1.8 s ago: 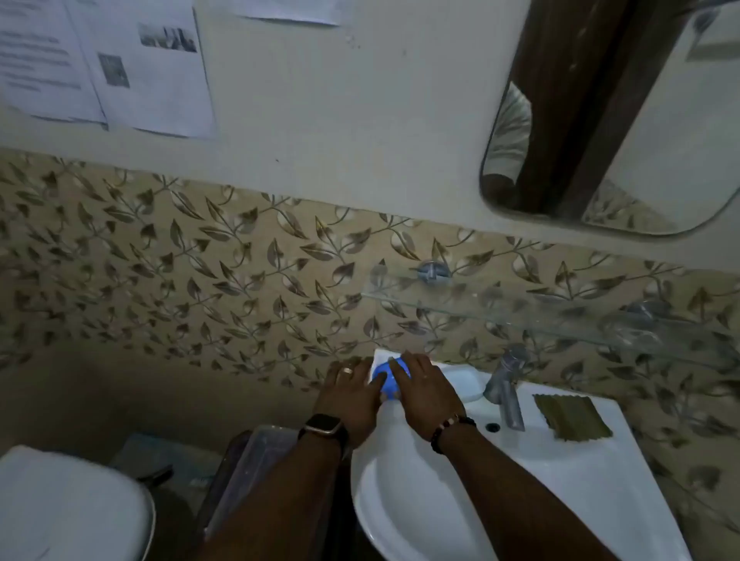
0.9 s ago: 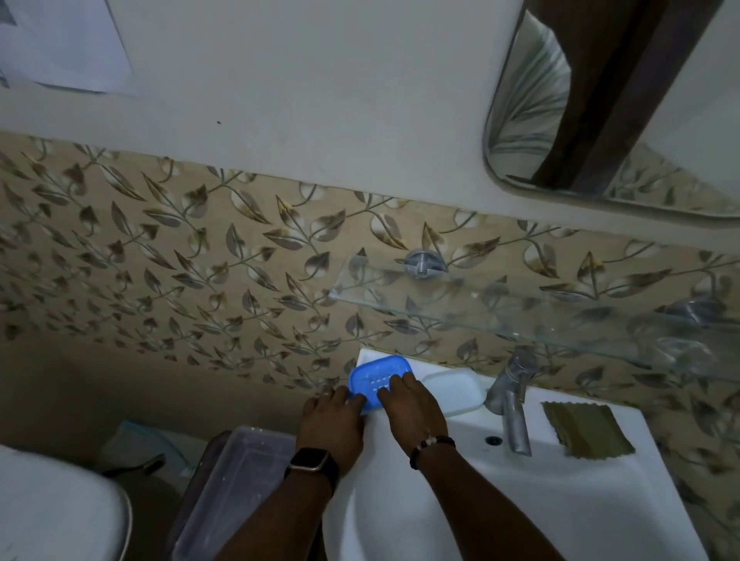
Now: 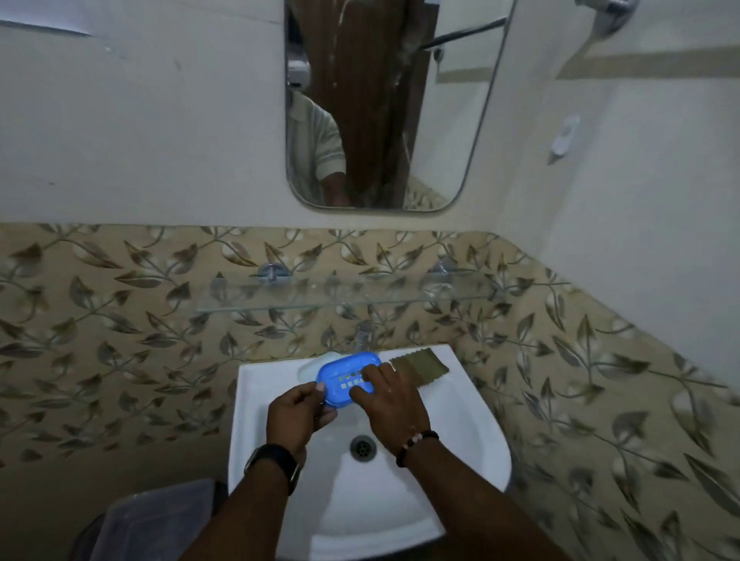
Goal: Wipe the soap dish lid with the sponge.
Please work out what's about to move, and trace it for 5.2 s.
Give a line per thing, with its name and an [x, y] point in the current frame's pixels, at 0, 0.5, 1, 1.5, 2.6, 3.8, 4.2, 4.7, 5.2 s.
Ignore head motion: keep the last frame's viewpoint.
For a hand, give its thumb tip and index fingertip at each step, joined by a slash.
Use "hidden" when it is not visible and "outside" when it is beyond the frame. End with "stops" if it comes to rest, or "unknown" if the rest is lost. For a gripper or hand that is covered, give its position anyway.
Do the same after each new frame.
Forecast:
blue slotted soap dish lid: [349, 378] [359, 386] [362, 396] [359, 384] [336, 372] [342, 372] [348, 390] [349, 372] [340, 389]
olive green sponge pad: [420, 367] [420, 367] [413, 359] [422, 353] [347, 378] [362, 373] [354, 372] [339, 397] [353, 397]
left hand: [322, 388]/[327, 390] [334, 392]/[338, 393] [339, 398]/[343, 396] [335, 388]/[341, 387] [316, 384]/[323, 379] [318, 372]/[321, 368] [326, 391]/[333, 387] [327, 387]/[335, 383] [323, 380]/[316, 360]
right hand: [371, 397]/[363, 395] [433, 354]/[429, 348] [407, 369]/[415, 360] [427, 365]/[427, 369] [360, 399]/[343, 396] [369, 385]/[374, 377] [369, 373]/[368, 373] [353, 405]/[343, 411] [364, 406]/[361, 391]

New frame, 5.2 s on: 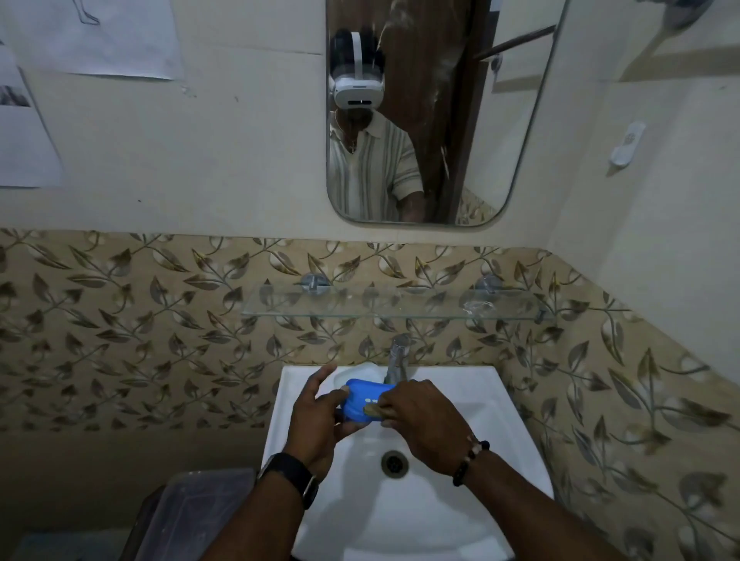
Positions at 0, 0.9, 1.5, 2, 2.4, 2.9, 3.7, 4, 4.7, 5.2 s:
blue slotted soap dish lid: [367, 400] [389, 384] [393, 373] [396, 390] [383, 395] [383, 390] [376, 373] [370, 376] [372, 409] [303, 399]
olive green sponge pad: [373, 411] [422, 360] [428, 366] [419, 357] [397, 377] [409, 370] [365, 471] [409, 453] [386, 472] [383, 475]
left hand: [346, 389]/[343, 369] [359, 374]/[364, 384] [352, 365]/[377, 368] [369, 372]/[382, 381] [362, 380]/[376, 385] [354, 377]/[367, 385] [341, 377]/[354, 380] [349, 380]/[353, 386] [335, 410]/[350, 420] [275, 409]/[288, 410]
right hand: [384, 421]/[382, 406] [426, 365]/[416, 343] [411, 367]/[419, 342] [433, 376]/[428, 341] [405, 401]/[396, 377] [415, 390]/[405, 372] [367, 413]/[351, 407] [398, 413]/[391, 413] [378, 407]/[371, 421] [374, 430]/[368, 436]

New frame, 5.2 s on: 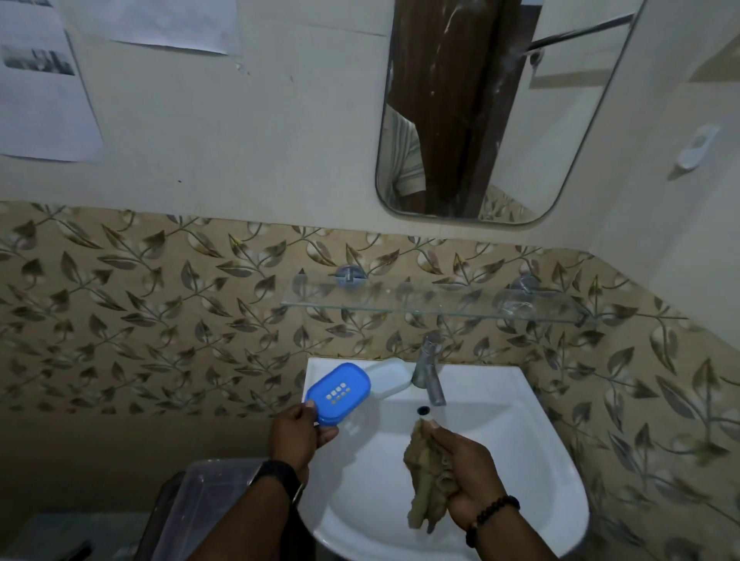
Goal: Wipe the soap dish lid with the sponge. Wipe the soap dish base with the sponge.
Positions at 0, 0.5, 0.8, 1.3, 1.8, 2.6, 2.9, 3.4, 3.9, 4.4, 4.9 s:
blue slotted soap dish lid: [338, 393] [329, 380] stops
olive green sponge pad: [429, 475] [474, 463] [474, 449] [465, 454] [474, 434] [503, 379] [497, 381] stops
left hand: [313, 403]/[325, 404] [316, 385]/[318, 395] [313, 383]/[301, 389] [353, 389]/[342, 384] [472, 412]/[462, 430] [499, 391]/[502, 380] [482, 402]/[488, 391] [482, 377]/[487, 355] [377, 386]/[361, 355] [379, 407]/[371, 378] [378, 406]/[368, 379]
right hand: [422, 429]/[413, 435] [470, 424]/[452, 423] [472, 414]/[455, 413] [461, 417]/[448, 420] [489, 429]/[494, 412] [512, 392]/[508, 375] [515, 403]/[503, 384] [500, 370]/[504, 352] [382, 383]/[389, 349] [397, 415]/[390, 408] [399, 416]/[388, 414]

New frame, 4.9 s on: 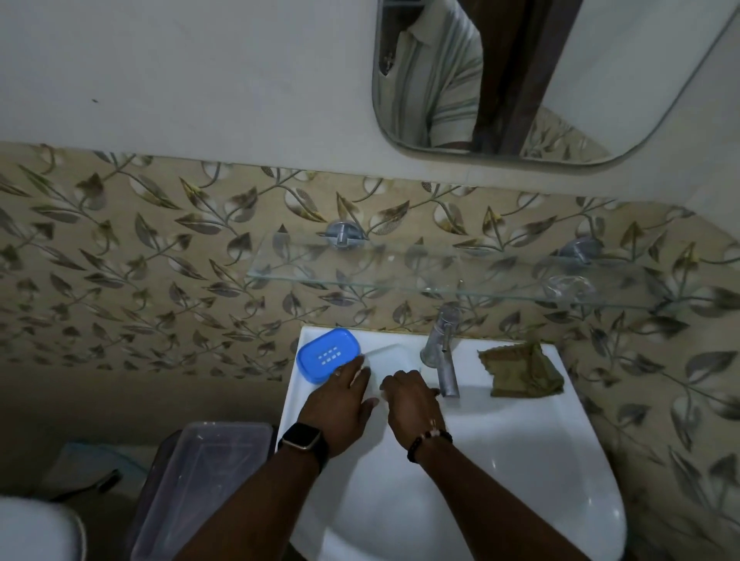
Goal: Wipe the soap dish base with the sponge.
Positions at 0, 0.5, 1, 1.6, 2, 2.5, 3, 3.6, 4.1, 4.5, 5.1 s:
white soap dish base: [388, 361] [397, 396] [445, 393] [459, 393] [461, 379] [459, 394] [451, 459] [427, 448] [433, 490] [444, 485] [460, 425]
olive green sponge pad: [521, 369] [521, 369] [521, 369] [521, 369] [506, 368] [516, 368] [478, 413] [458, 440] [439, 496] [484, 466] [442, 524]
left hand: [376, 395]/[366, 361] [403, 424]/[394, 373] [456, 424]/[443, 368] [431, 392]/[438, 386] [434, 376]/[441, 365] [431, 390]/[440, 378] [445, 437]/[454, 420] [404, 443]/[423, 429] [414, 462]/[436, 468] [410, 460]/[404, 487] [392, 450]/[428, 453]
right hand: [401, 404]/[388, 401] [399, 441]/[392, 441] [439, 435]/[430, 432] [553, 406]/[541, 371] [525, 375]/[521, 338] [530, 379]/[523, 366] [468, 454]/[458, 446] [447, 517]/[447, 454] [431, 525]/[430, 518] [490, 457]/[484, 443] [481, 471]/[492, 440]

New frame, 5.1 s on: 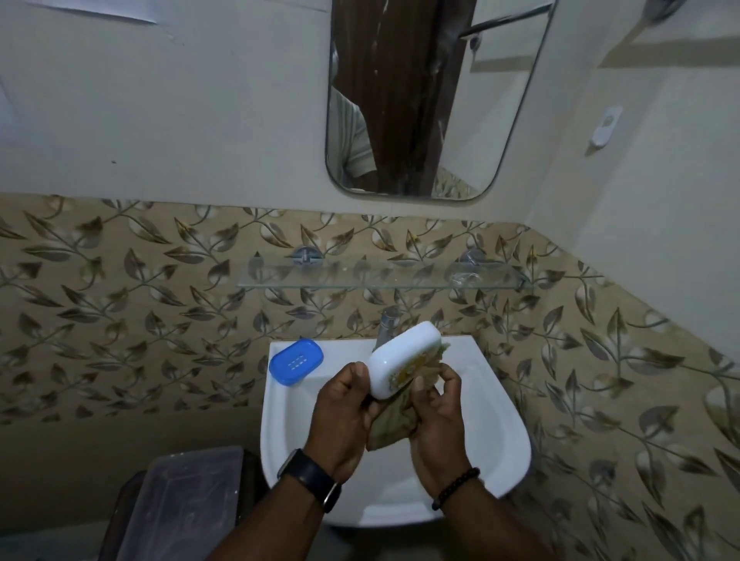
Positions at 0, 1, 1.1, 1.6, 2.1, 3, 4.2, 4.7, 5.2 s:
white soap dish base: [405, 360] [393, 370] [375, 364] [392, 373] [409, 383] [406, 367] [366, 342] [384, 332] [387, 335]
olive green sponge pad: [400, 412] [412, 369] [412, 375] [388, 383] [416, 398] [428, 413] [452, 340] [454, 349] [461, 348]
left hand: [364, 368]/[386, 371] [377, 369]/[387, 379] [372, 374]/[383, 382] [371, 378]/[391, 368] [392, 385]/[387, 392] [381, 374]/[373, 349] [347, 357]/[335, 343] [364, 347]/[355, 329] [367, 350]/[358, 330]
right hand: [419, 376]/[424, 362] [413, 389]/[416, 355] [381, 406]/[378, 370] [371, 420]/[358, 386] [439, 353]/[418, 354] [429, 382]/[434, 372] [460, 327]/[458, 321] [461, 339]/[471, 333] [447, 347]/[453, 343]

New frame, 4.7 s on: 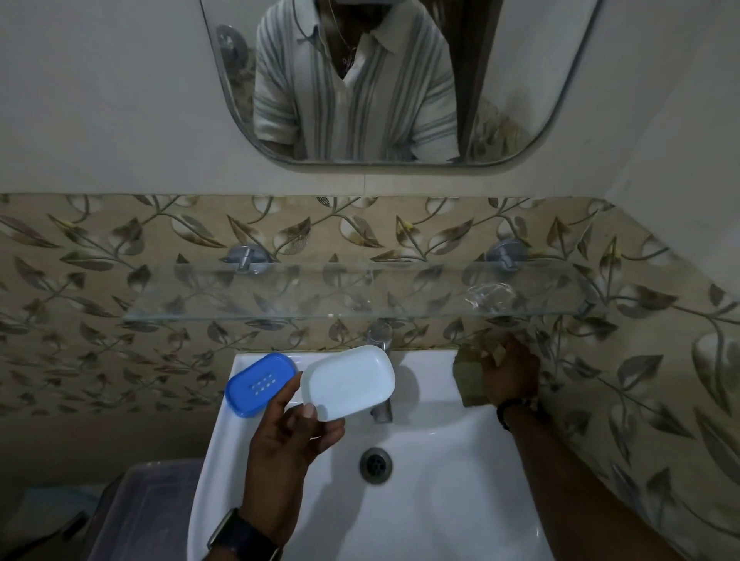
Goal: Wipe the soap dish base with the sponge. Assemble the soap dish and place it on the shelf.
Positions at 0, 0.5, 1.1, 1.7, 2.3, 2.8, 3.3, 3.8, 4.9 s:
blue slotted soap dish lid: [260, 384] [260, 384] [260, 384] [260, 384] [259, 401] [268, 471] [288, 545] [287, 555] [332, 472]
white soap dish base: [348, 382] [351, 387] [277, 428] [6, 558] [64, 538] [171, 481] [240, 535] outside [321, 459]
left hand: [311, 408]/[304, 375] [314, 415]/[306, 380] [231, 469]/[226, 426] outside outside [113, 528]/[109, 474] outside/[239, 504] outside/[253, 527] [269, 470]/[272, 428]
right hand: [486, 359]/[504, 349] [460, 379]/[476, 363] [362, 372]/[375, 329] [245, 425]/[240, 380] [271, 433]/[259, 413] [294, 469]/[251, 423] [290, 531]/[288, 495] [299, 523]/[299, 519] [354, 514]/[363, 441]

